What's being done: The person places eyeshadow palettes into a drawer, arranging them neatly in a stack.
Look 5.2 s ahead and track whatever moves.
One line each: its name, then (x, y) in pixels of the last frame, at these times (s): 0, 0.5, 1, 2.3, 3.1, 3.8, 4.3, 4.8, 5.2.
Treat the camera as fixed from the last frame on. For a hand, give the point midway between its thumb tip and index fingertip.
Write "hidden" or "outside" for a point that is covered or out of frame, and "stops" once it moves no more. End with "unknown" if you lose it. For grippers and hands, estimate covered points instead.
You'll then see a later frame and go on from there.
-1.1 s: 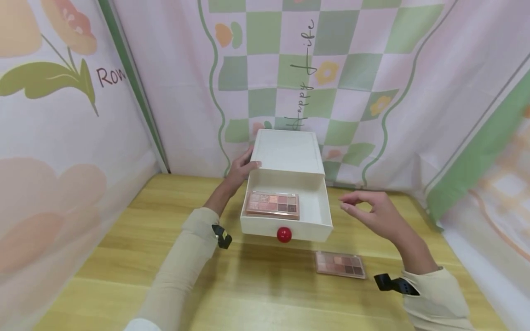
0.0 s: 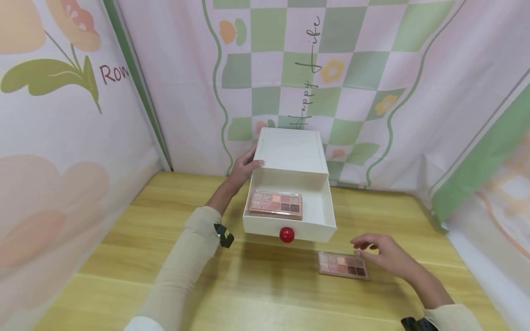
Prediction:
pink eyeshadow palette: (343, 266) (343, 266) (343, 266) (343, 265) (351, 254) (355, 244) (362, 232) (366, 223) (368, 214)
right hand: (364, 248) (364, 261) (365, 269) (367, 268) (376, 256) (381, 246) (388, 235) (394, 228) (398, 220)

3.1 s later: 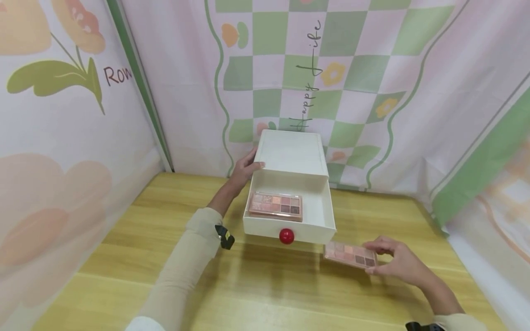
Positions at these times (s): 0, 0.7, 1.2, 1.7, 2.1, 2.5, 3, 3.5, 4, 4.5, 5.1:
pink eyeshadow palette: (350, 256) (354, 245) (361, 233) (365, 224) (368, 216) (365, 212) (342, 198) (318, 196) (299, 196) (283, 197) (277, 199)
right hand: (376, 258) (381, 248) (387, 237) (394, 230) (398, 222) (394, 216) (372, 203) (347, 200) (327, 200) (310, 199) (303, 201)

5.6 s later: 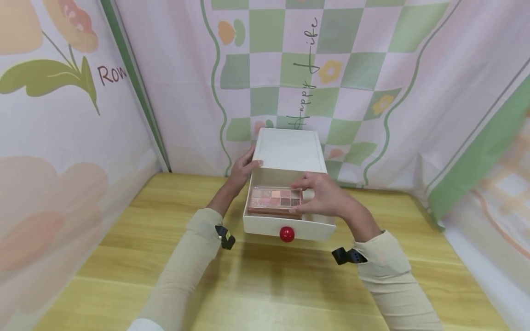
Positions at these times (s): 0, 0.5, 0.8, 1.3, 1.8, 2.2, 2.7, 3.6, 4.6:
right hand: (302, 200) (317, 196) (324, 202) (323, 231) (311, 248) (305, 249) (292, 241) (292, 234) (293, 221)

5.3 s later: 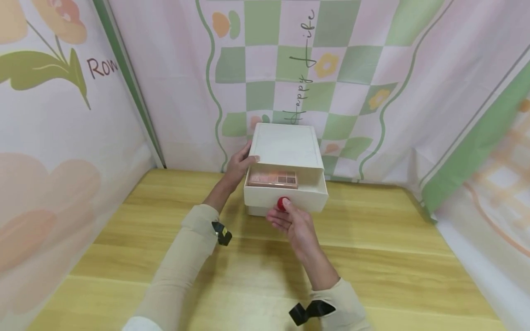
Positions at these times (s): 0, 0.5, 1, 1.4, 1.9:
pink eyeshadow palette: (272, 178) (273, 172) (273, 168) (274, 166) hidden
white drawer with red knob: (286, 189) (286, 185) (285, 182) stops
right hand: (291, 204) (291, 196) (291, 189) (291, 185) (290, 180)

